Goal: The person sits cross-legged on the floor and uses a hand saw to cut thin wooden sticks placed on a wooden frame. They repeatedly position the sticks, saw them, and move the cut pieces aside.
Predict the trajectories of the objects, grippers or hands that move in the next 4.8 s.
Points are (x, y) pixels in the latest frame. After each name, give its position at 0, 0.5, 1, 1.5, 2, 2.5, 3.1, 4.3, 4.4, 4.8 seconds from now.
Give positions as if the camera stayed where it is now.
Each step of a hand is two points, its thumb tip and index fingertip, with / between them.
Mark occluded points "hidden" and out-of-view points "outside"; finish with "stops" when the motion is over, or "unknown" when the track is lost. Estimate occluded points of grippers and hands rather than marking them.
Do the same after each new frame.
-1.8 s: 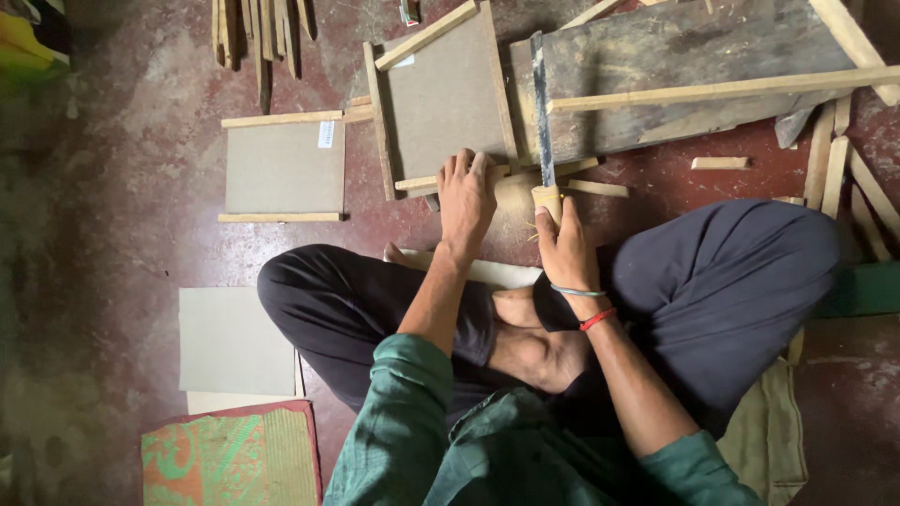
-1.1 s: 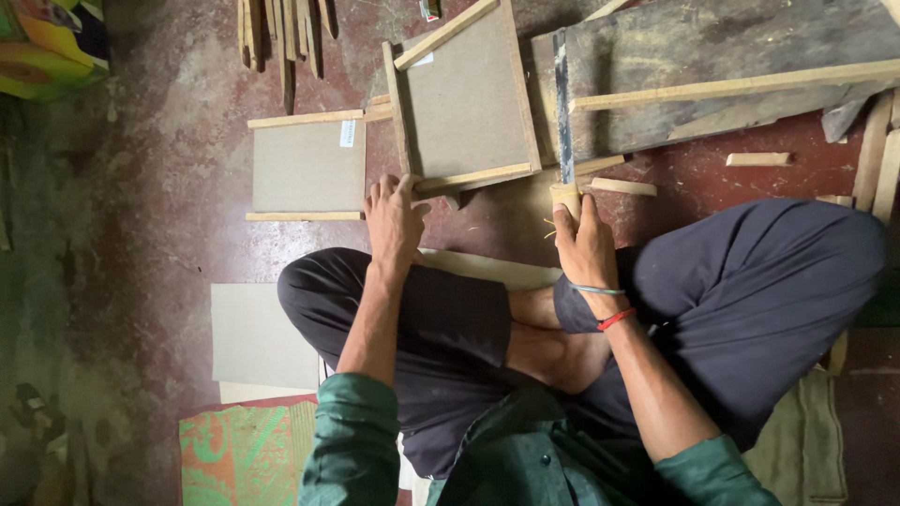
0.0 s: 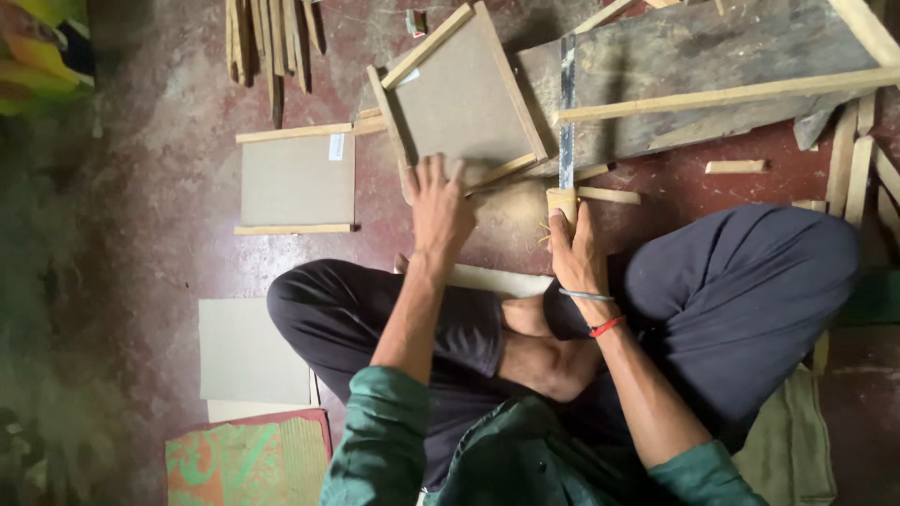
board framed with four wooden sticks: (456, 101) (447, 103) (474, 105) (458, 129) (462, 128) (460, 131) (461, 131) (420, 130) (406, 121) (376, 110)
hand saw with wooden handle: (565, 152) (586, 149) (595, 142) (603, 158) (601, 153) (592, 155) (583, 156) (559, 106) (542, 74) (528, 84)
left hand: (474, 195)/(458, 156) (532, 147)/(506, 135) (419, 201)/(430, 177) (559, 165)/(520, 156) (555, 178)/(528, 167) (549, 180)/(522, 171) (535, 173)/(528, 170) (439, 193)/(450, 173) (434, 187)/(444, 166) (422, 180)/(425, 158)
right hand: (553, 207)/(564, 207) (564, 209)/(566, 215) (570, 197)/(569, 199) (580, 200)/(578, 204) (576, 199)/(571, 201) (573, 203)/(574, 201) (563, 208)/(563, 213) (554, 158)/(580, 136) (544, 126)/(562, 101) (539, 132)/(545, 86)

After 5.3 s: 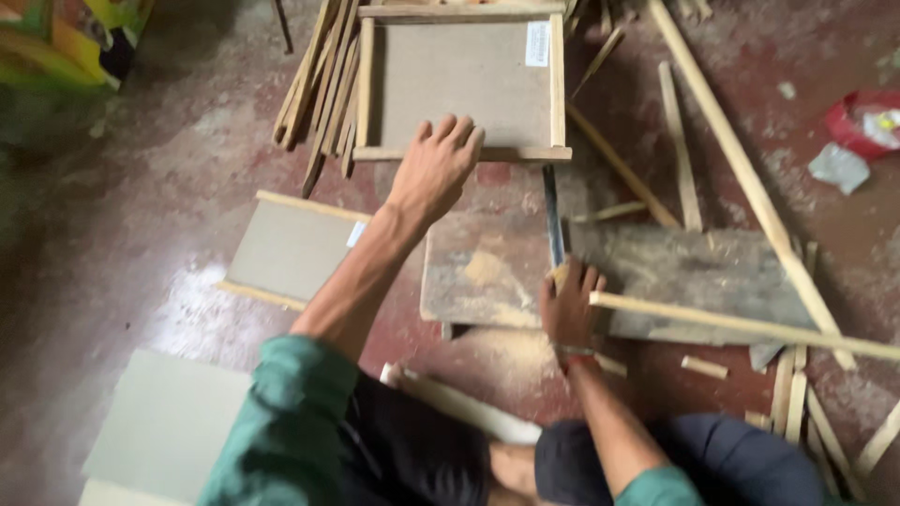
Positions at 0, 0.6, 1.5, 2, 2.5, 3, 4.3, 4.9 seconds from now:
board framed with four wooden sticks: (463, 82) (507, 89) (507, 89) (507, 89) (507, 89) (507, 89) (507, 89) hidden
board edged with two wooden sticks: (298, 252) (298, 252) (330, 227) (499, 245) (542, 244) (537, 260) (516, 262) (536, 278)
hand saw with wooden handle: (558, 253) (577, 245) (582, 237) (629, 254) (676, 272) (638, 310) stops
long thin wooden stick: (780, 332) (780, 332) (780, 332) (780, 332) (780, 332) (860, 345) (732, 182) (529, 242)
left hand: (451, 160)/(469, 140) (448, 153)/(449, 128) (354, 260)/(358, 251) (495, 297)/(523, 272) (512, 299)/(536, 285) (529, 313)/(547, 299) (477, 291)/(465, 277) (430, 262)/(434, 223)
right hand: (552, 276)/(570, 257) (565, 273)/(589, 251) (582, 261)/(599, 240) (613, 273)/(633, 252) (644, 293)/(676, 277) (710, 307)/(712, 281) (765, 320)/(783, 315) (745, 299)/(754, 314)

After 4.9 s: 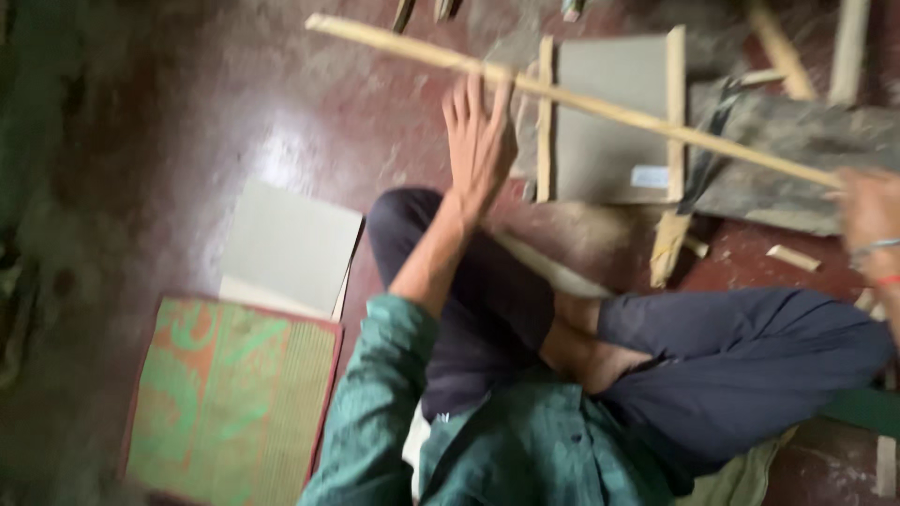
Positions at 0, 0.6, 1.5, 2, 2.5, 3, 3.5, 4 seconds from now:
board edged with two wooden sticks: (610, 119) (610, 119) (610, 119) (624, 88) (615, 89) (629, 77) (624, 81) (606, 72)
hand saw with wooden handle: (692, 187) (692, 187) (692, 187) (689, 178) (744, 186) (688, 288) (771, 202) (712, 116)
long thin wooden stick: (598, 107) (689, 105) (803, 182) (812, 179) (807, 181) (798, 180) (809, 178) (802, 176)
left hand: (495, 119)/(506, 73) (475, 52)/(451, 20) (558, 224)/(567, 217) (549, 197)/(568, 184) (561, 193)/(581, 180) (563, 189)/(581, 183) (554, 190)/(577, 178) (535, 171)/(557, 158)
right hand: (812, 191)/(817, 209) (831, 202)/(830, 188) (614, 209)/(616, 204) (644, 233)/(691, 221) (693, 217)/(724, 214) (632, 322)/(647, 320) (690, 244)/(720, 233) (689, 167)/(730, 137)

